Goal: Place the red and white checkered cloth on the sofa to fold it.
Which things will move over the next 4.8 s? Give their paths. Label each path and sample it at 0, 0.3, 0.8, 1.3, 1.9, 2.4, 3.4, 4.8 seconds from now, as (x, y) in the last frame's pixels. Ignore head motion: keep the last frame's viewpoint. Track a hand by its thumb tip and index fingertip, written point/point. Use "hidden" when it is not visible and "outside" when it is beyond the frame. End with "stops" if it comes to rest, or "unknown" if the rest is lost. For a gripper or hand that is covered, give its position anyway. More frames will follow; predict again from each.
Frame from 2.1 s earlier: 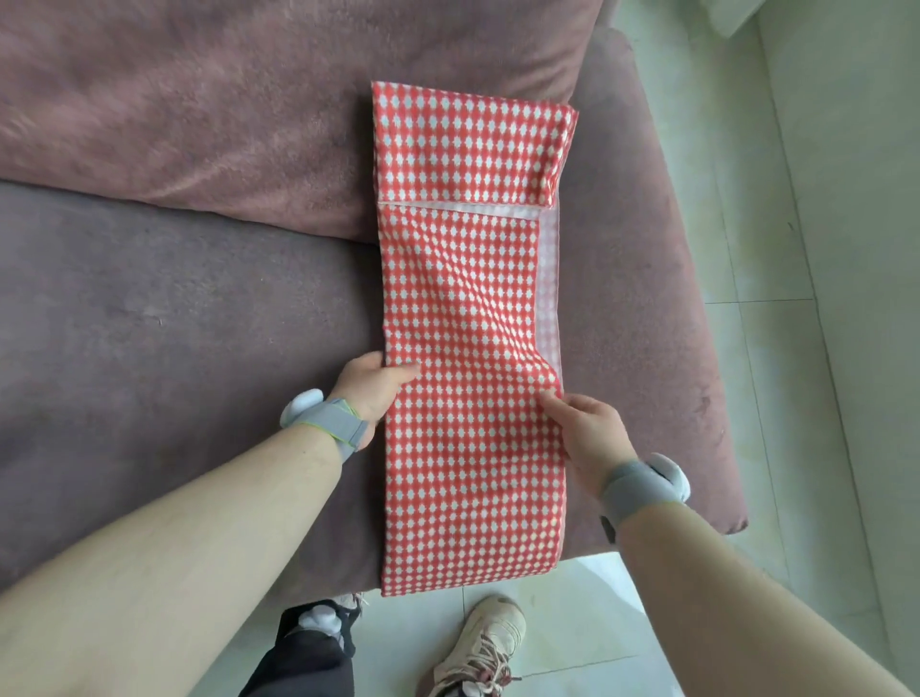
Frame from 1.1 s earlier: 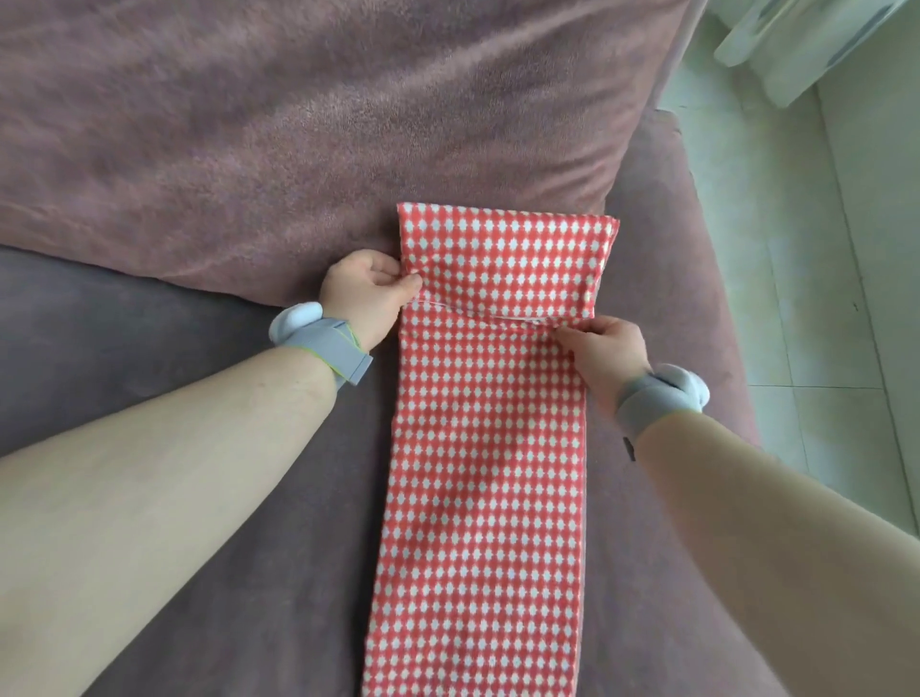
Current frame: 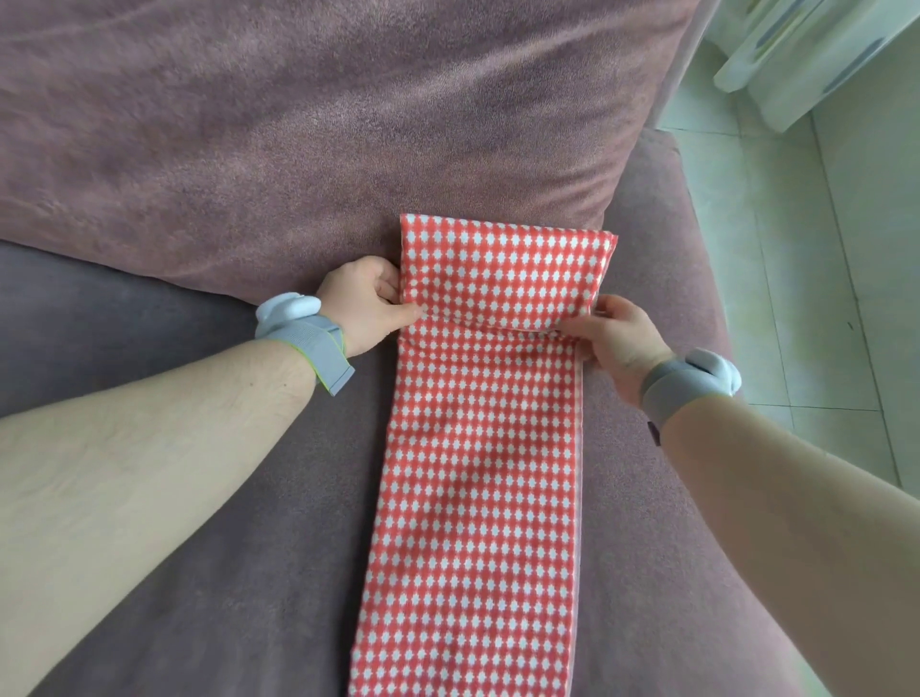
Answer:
red and white checkered cloth: (484, 457) (483, 466) (485, 466) (478, 524) (474, 522) (469, 526) (470, 552) (462, 609)
left hand: (423, 309)/(407, 291) (415, 308)/(413, 298) (414, 310)/(416, 296) (408, 340)/(400, 318) (417, 339)/(394, 327) (460, 418)/(455, 360) (371, 329)/(401, 357) (458, 505)/(454, 443)
right hand: (559, 326)/(562, 315) (575, 332)/(569, 323) (574, 326)/(570, 322) (566, 364)/(569, 350) (560, 362)/(565, 370) (495, 426)/(512, 369) (635, 334)/(572, 373) (486, 519)/(499, 451)

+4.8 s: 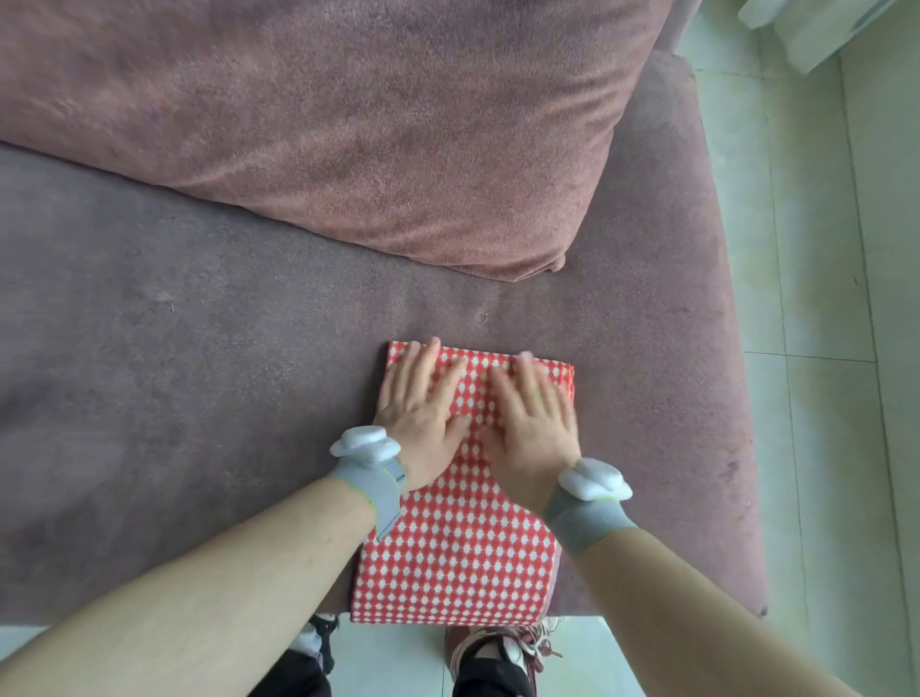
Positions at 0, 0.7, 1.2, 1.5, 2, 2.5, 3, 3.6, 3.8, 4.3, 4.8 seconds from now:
red and white checkered cloth: (463, 496) (474, 469) (478, 407) (473, 423) (473, 436) (471, 452) (469, 494) (467, 513) (467, 510) (472, 449) (473, 422)
left hand: (461, 409)/(459, 352) (411, 365)/(406, 356) (425, 206)/(415, 209) (417, 256)/(408, 264) (405, 476)/(409, 460) (402, 647)/(407, 619) (397, 648)/(400, 647) outside outside (378, 586)/(358, 603) (403, 501)/(388, 490)
right hand: (488, 419)/(502, 362) (561, 416)/(559, 413) (557, 241)/(560, 245) (551, 264)/(572, 270) (532, 524)/(558, 528) (528, 609)/(543, 617) (515, 681)/(512, 661) outside outside (537, 609)/(546, 604) (541, 512)/(553, 541)

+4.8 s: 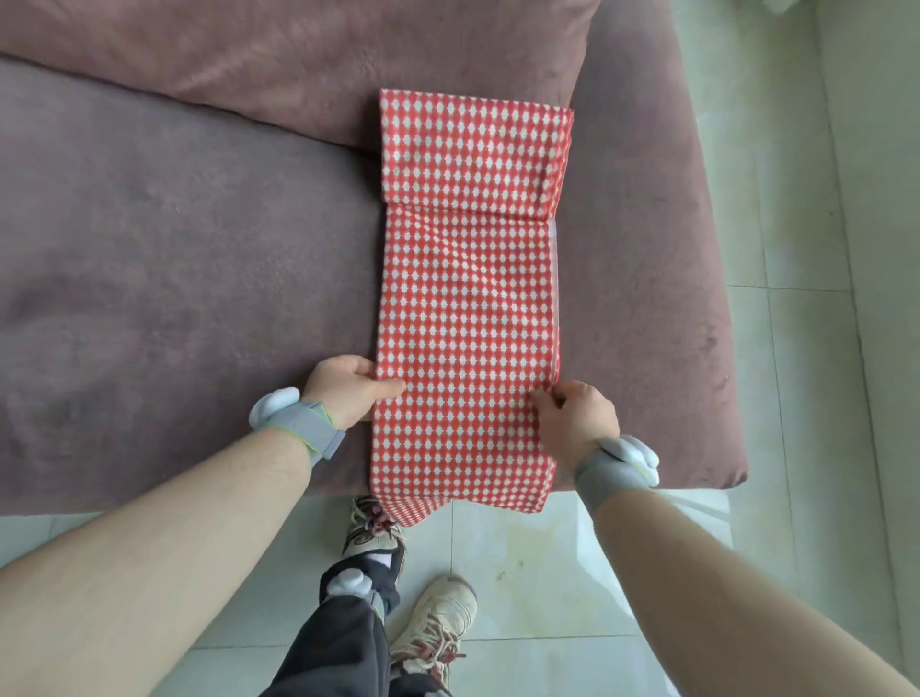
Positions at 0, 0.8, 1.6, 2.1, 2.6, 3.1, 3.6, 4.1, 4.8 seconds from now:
red and white checkered cloth: (469, 309) (468, 313) (471, 318) (465, 348) (462, 360) (466, 350) (472, 341) (491, 297) (481, 370)
left hand: (406, 384)/(391, 379) (422, 166)/(411, 163) (367, 160)/(398, 188) (404, 250)/(397, 241) (453, 282)/(443, 238) (416, 260)/(376, 220) (403, 268)/(404, 258) (427, 151)/(410, 137) (417, 282)/(403, 252)
right hand: (535, 390)/(547, 415) (537, 229)/(544, 232) (613, 161)/(539, 188) (527, 262)/(541, 248) (464, 289)/(468, 248) (500, 279)/(517, 224) (530, 282)/(531, 278) (563, 165)/(570, 166) (556, 288)/(566, 271)

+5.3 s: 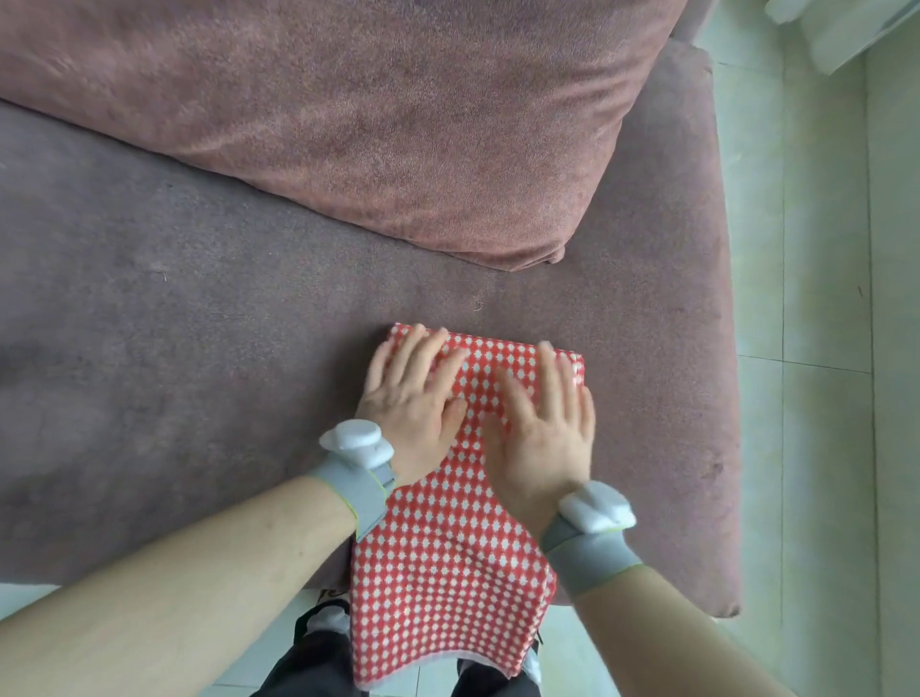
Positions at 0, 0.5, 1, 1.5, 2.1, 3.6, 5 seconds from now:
red and white checkered cloth: (463, 500) (455, 495) (466, 488) (472, 442) (467, 497) (486, 411) (479, 414)
left hand: (455, 401)/(454, 352) (457, 403)/(450, 340) (418, 381)/(411, 366) (424, 322)/(414, 294) (387, 395)/(405, 395) (410, 350)/(402, 311) (470, 415)/(460, 364)
right hand: (490, 413)/(504, 367) (464, 415)/(485, 364) (539, 392)/(552, 388) (547, 333)/(557, 318) (570, 412)/(545, 407) (558, 366)/(568, 329) (481, 422)/(500, 375)

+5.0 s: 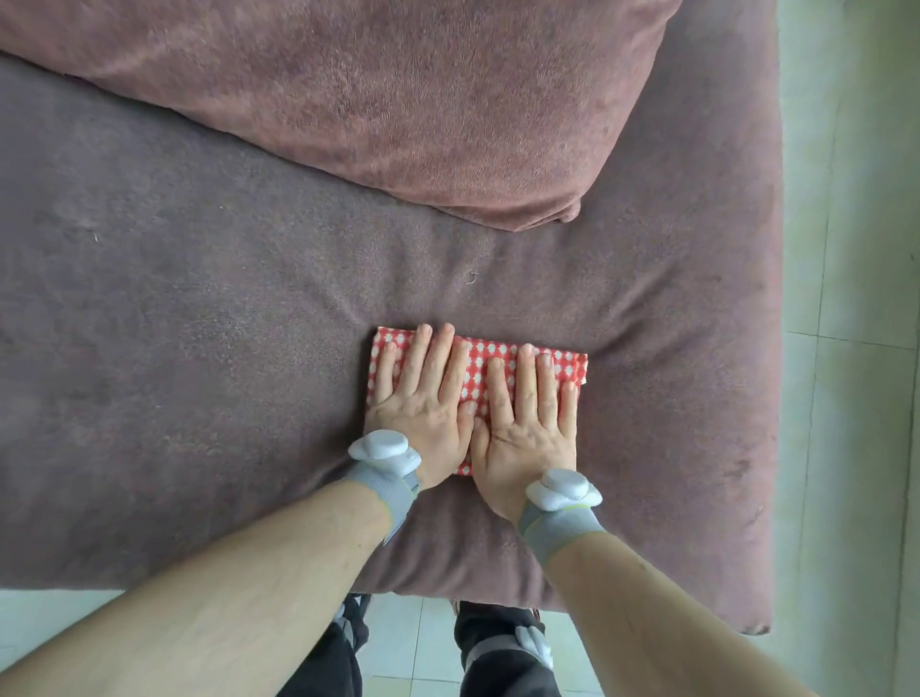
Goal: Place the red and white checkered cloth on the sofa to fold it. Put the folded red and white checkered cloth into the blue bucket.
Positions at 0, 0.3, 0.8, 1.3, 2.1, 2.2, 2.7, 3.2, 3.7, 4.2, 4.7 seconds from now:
red and white checkered cloth: (474, 402) (476, 406) (474, 419) (485, 431) hidden hidden hidden hidden hidden hidden hidden
left hand: (464, 403)/(453, 343) (469, 402)/(458, 341) (406, 364)/(338, 301) (409, 398)/(382, 371) unknown
right hand: (477, 412)/(501, 356) (481, 417)/(503, 347) (514, 412)/(594, 320) (540, 427)/(580, 392) unknown

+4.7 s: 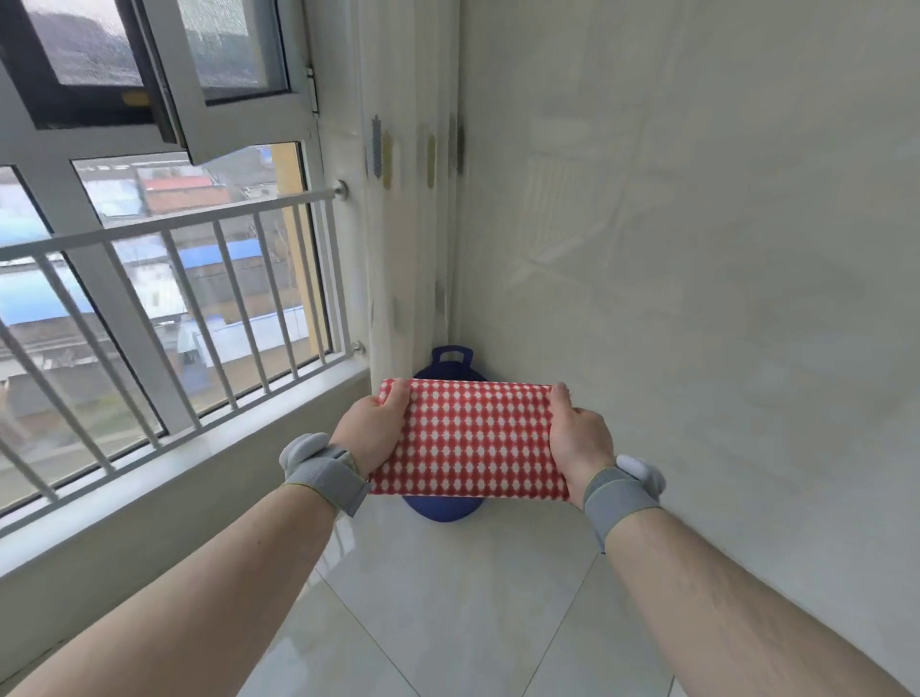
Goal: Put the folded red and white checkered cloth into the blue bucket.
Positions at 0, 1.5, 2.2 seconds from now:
red and white checkered cloth: (469, 438) (469, 372) (457, 414)
left hand: (401, 377)/(404, 418) (447, 369)/(436, 369) (434, 415)/(425, 413)
right hand: (561, 380)/(543, 424) (489, 371)/(494, 374) (475, 414)/(480, 412)

